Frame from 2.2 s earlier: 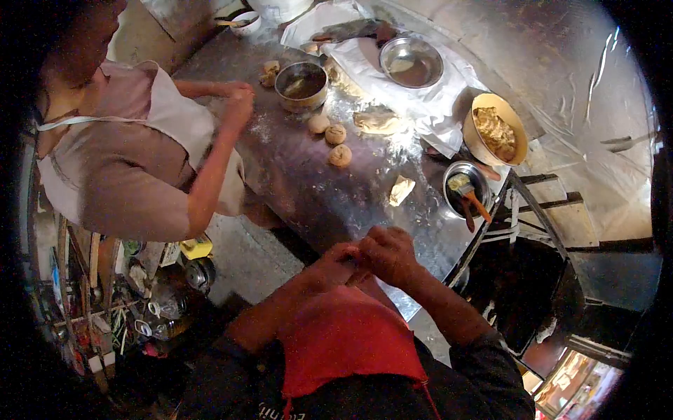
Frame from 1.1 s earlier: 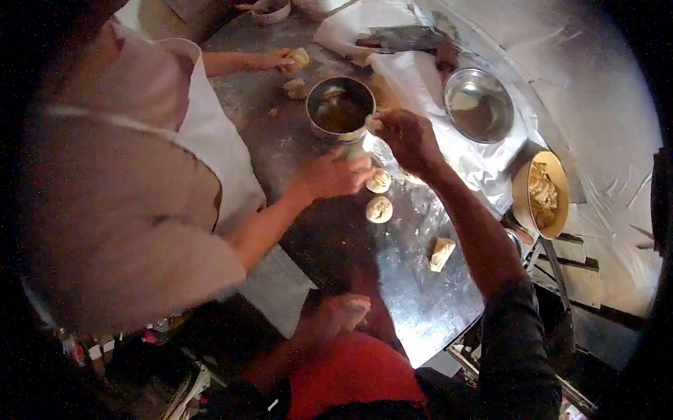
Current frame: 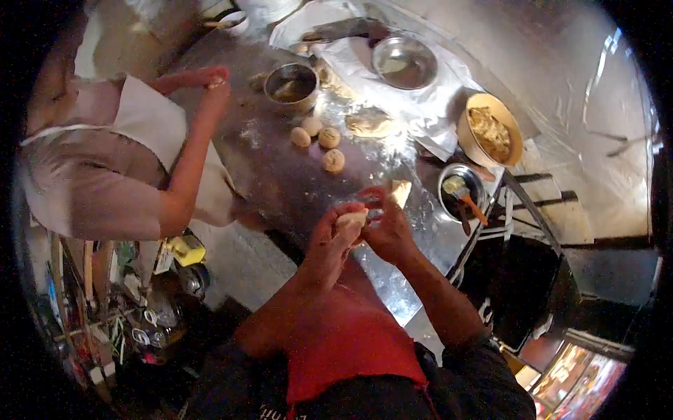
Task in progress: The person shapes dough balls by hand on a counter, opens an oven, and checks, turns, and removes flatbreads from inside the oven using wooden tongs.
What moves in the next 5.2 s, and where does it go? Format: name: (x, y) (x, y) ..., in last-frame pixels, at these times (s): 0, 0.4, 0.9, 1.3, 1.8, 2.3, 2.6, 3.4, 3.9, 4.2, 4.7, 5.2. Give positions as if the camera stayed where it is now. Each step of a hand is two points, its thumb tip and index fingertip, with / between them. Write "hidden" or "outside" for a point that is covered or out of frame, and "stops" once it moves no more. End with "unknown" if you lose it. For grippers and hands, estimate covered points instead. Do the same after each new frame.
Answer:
dough piece shaped into a round bun: (351, 220) (378, 277) (367, 292) (363, 282) hidden hidden hidden hidden (322, 257) (354, 261) (343, 183) (338, 190)
left hand: (351, 222)/(357, 208) (380, 271)/(379, 233) (376, 299)/(395, 260) (367, 291)/(392, 259) (359, 306)/(373, 243) (329, 259)/(343, 222) (336, 259)/(346, 219) (349, 258)/(356, 218) (344, 267)/(346, 235) (372, 266)/(369, 256) (348, 198)/(344, 169) (366, 188)/(369, 168)
right hand: (353, 219)/(363, 200) (376, 291)/(375, 256) (365, 298)/(359, 273) (361, 289)/(357, 264) (349, 279)/(353, 259) (326, 218)/(307, 204) (316, 214)/(314, 192) (328, 214)/(326, 202) (355, 278)/(346, 266) (377, 277)/(375, 263) (417, 253)/(417, 245) (406, 187)/(411, 175)

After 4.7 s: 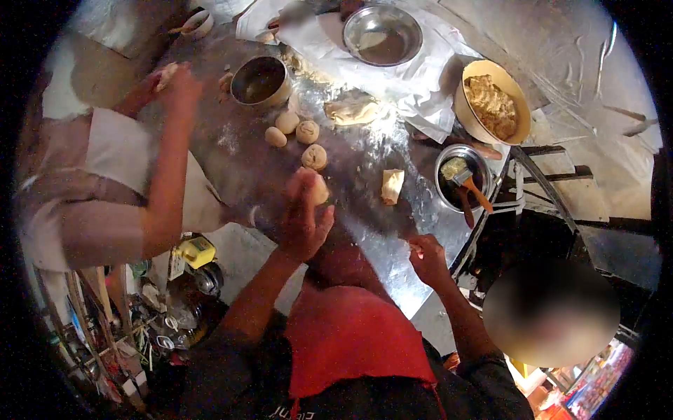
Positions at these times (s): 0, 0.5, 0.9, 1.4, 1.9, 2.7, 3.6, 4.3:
oblong cut piece of dough: (392, 186) (390, 185) (387, 205) (406, 221) (406, 222) (406, 221) (350, 267) (307, 238)
round dough ball: (314, 157) (314, 157) (314, 157) (321, 162) (288, 183) hidden (284, 185) (284, 185)
left hand: (325, 206)/(314, 178) (352, 185)/(353, 162) (343, 195)/(352, 172) (321, 175)/(322, 152) (288, 195)/(287, 170) (308, 174)/(308, 149) (357, 269)/(353, 259) (308, 240)/(311, 222)
right hand: (414, 251)/(413, 242) (397, 178)/(403, 164) (394, 195)/(401, 185) (405, 240)/(416, 229) (406, 241)/(415, 229) (407, 234)/(415, 227) (352, 266)/(356, 264) (386, 169)/(390, 165)

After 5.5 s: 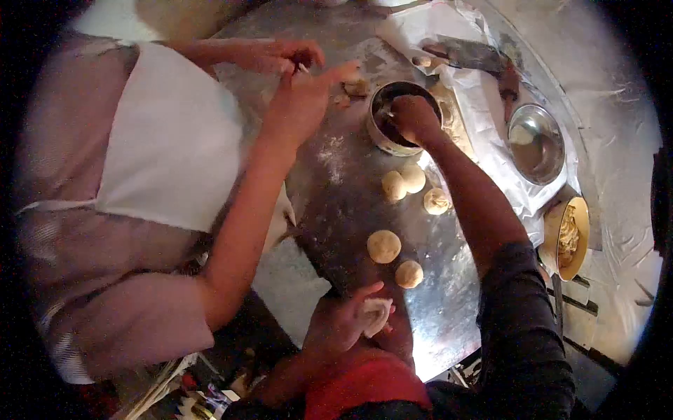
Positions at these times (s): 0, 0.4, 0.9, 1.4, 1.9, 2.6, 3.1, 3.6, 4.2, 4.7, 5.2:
oblong cut piece of dough: (375, 316) (432, 264) (481, 350) (468, 366) (459, 365) (461, 371) (472, 370) (479, 362) (477, 380) (444, 330) hidden
small scrap of dough: (387, 113) (469, 254) hidden hidden hidden hidden hidden hidden hidden hidden hidden
left hand: (377, 313)/(382, 295) (432, 263)/(437, 255) (481, 355)/(490, 338) (470, 373)/(482, 339) (471, 376)/(483, 340) (459, 373)/(496, 353) (477, 378)/(501, 347) (473, 364)/(480, 351) (480, 375)/(488, 348) (415, 337)/(415, 319) (483, 322)/(487, 301)
right hand: (399, 114)/(398, 110) (485, 267)/(477, 261) (477, 341)/(489, 327) (455, 372)/(472, 359) (451, 363)/(466, 355) (449, 371)/(463, 358) (461, 371)/(471, 364) (479, 361)/(475, 356) (498, 369)/(479, 374) (458, 319)/(449, 319) (476, 345)/(486, 331)

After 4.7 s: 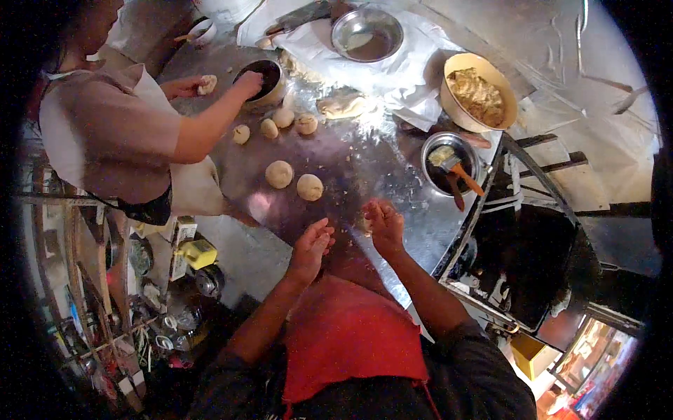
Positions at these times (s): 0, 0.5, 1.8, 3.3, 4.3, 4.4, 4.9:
oblong cut piece of dough: (365, 224) hidden (370, 213) hidden (358, 129) (363, 133) (391, 126)
left hand: (325, 233)/(325, 220) (402, 198)/(394, 177) (364, 228)/(376, 199) (387, 213)/(399, 187) (358, 141)/(364, 119) (364, 148)/(369, 126) (387, 132)/(398, 115)
right hand: (370, 205)/(366, 212) (416, 229)/(423, 212) (413, 230)/(425, 214) (414, 230)/(427, 212) (413, 240)/(428, 225) stops

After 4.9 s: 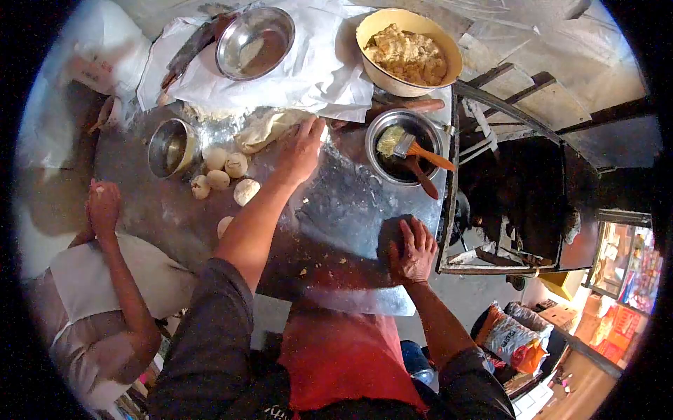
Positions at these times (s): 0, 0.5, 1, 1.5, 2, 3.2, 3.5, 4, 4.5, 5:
oblong cut piece of dough: (321, 132) (317, 156) (313, 182) (309, 209) (309, 209) (309, 209) (309, 209) (309, 209) hidden hidden
left hand: (319, 141)/(322, 118) (334, 207)/(320, 177) (335, 182)/(323, 159) (344, 286)/(354, 261) (360, 193)/(351, 162) (341, 226)/(340, 188) (373, 243)/(430, 233) (500, 294)/(495, 290) (532, 282)/(540, 271) (530, 277)/(539, 270)
right hand: (395, 244)/(405, 224) (397, 244)/(406, 223) (395, 245)/(406, 222) (399, 243)/(406, 222) (397, 260)/(412, 239) (365, 241)/(341, 206) (361, 336)/(379, 276) (446, 358)/(447, 357) (459, 371)/(455, 369) (468, 369)/(463, 369)

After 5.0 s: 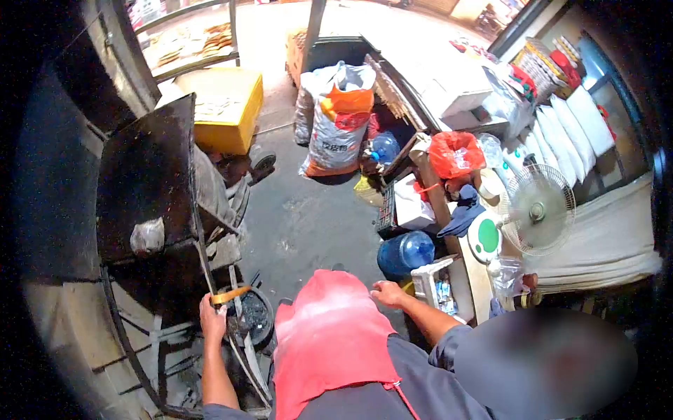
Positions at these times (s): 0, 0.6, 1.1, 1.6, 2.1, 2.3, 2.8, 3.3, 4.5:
wooden tongs: (229, 295) (282, 203) (333, 181) (363, 230) (250, 233) (206, 242) (172, 260) (210, 238) (270, 211)
crumpled grey rag: (147, 236) (147, 236) (147, 236) (150, 233) (159, 244) (163, 257) (188, 341) (216, 395) (216, 371)
black metal griddle oven lid: (147, 184) (147, 184) (147, 184) (147, 186) (149, 182) (148, 188) (152, 257) (178, 321) (172, 298)
left hand: (222, 309)/(210, 296) (297, 239)/(290, 237) (287, 231)/(275, 217) (151, 226)/(136, 217) (150, 229)/(143, 230) (151, 242)/(145, 243) (173, 326)/(167, 331) (193, 387)/(188, 390) (193, 374)/(201, 378)
right hand: (371, 293)/(375, 285) (340, 227)/(333, 221) (330, 191)/(328, 194) (360, 251)/(372, 254) (256, 259)/(273, 242) (217, 269)/(226, 243) (182, 271)/(191, 259) (229, 250)/(228, 231) (282, 212)/(286, 212)

